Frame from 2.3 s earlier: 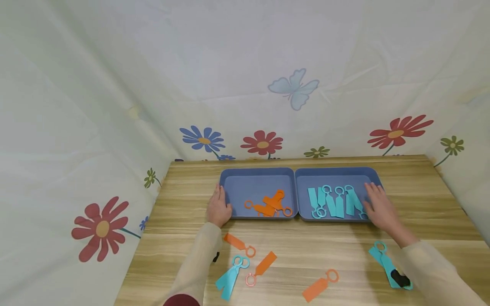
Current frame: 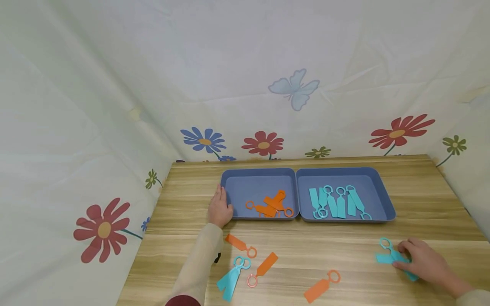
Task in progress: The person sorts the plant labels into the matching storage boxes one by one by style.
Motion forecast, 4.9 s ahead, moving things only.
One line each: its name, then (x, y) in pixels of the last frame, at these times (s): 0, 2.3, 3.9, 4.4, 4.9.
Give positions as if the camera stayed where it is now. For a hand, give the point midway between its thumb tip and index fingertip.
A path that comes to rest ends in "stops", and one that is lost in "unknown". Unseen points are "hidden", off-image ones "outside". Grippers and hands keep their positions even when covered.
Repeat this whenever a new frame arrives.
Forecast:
teal plant label: (392, 259) hidden hidden (369, 236) (369, 236)

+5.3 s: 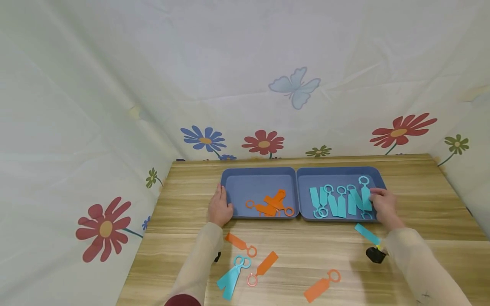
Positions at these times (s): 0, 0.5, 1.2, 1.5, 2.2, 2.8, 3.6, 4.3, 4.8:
right hand: (363, 192) (363, 196) (361, 197) (361, 193) (359, 208) (360, 225) (361, 236) stops

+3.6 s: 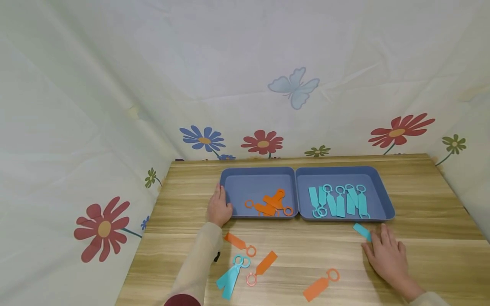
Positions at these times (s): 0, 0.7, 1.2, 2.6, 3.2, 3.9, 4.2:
teal plant label: (366, 234) (368, 237) (368, 237) (351, 208) (351, 193) (343, 198) (343, 199)
right hand: (359, 235) (360, 237) (361, 238) (345, 205) (347, 192) (339, 198) (338, 200)

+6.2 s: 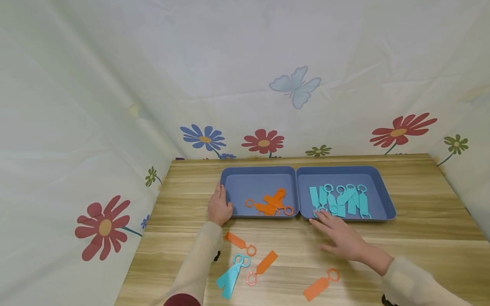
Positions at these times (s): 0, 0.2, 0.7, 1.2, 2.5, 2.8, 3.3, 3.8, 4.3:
orange plant label: (321, 285) (321, 285) (319, 285) (317, 281) (319, 279) (311, 269) (291, 239) (276, 205) (272, 197)
right hand: (308, 231) (304, 247) (305, 273) (308, 275) (312, 267) (305, 260) (283, 231) (272, 199) (271, 192)

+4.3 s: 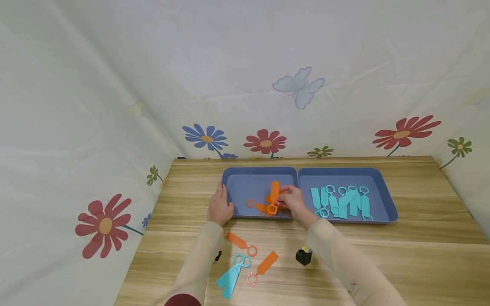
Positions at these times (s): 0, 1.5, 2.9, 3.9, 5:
right hand: (272, 193) (276, 199) (371, 187) (373, 192) (379, 197)

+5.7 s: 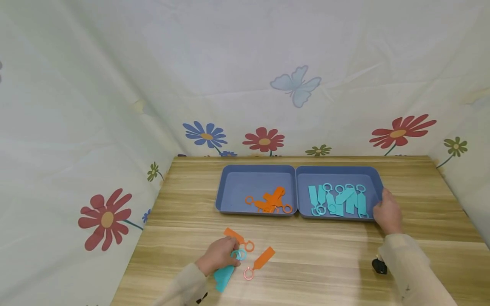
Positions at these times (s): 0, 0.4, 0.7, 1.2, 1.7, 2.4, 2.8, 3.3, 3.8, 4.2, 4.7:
teal plant label: (227, 273) (227, 270) (228, 267) (231, 260) (251, 252) (281, 241) (297, 224) (310, 206) (320, 197) (326, 199) (327, 205)
left hand: (234, 255) (234, 252) (234, 248) (236, 240) (251, 231) (275, 219) (283, 204) (290, 192) (299, 188) (305, 191) (308, 194)

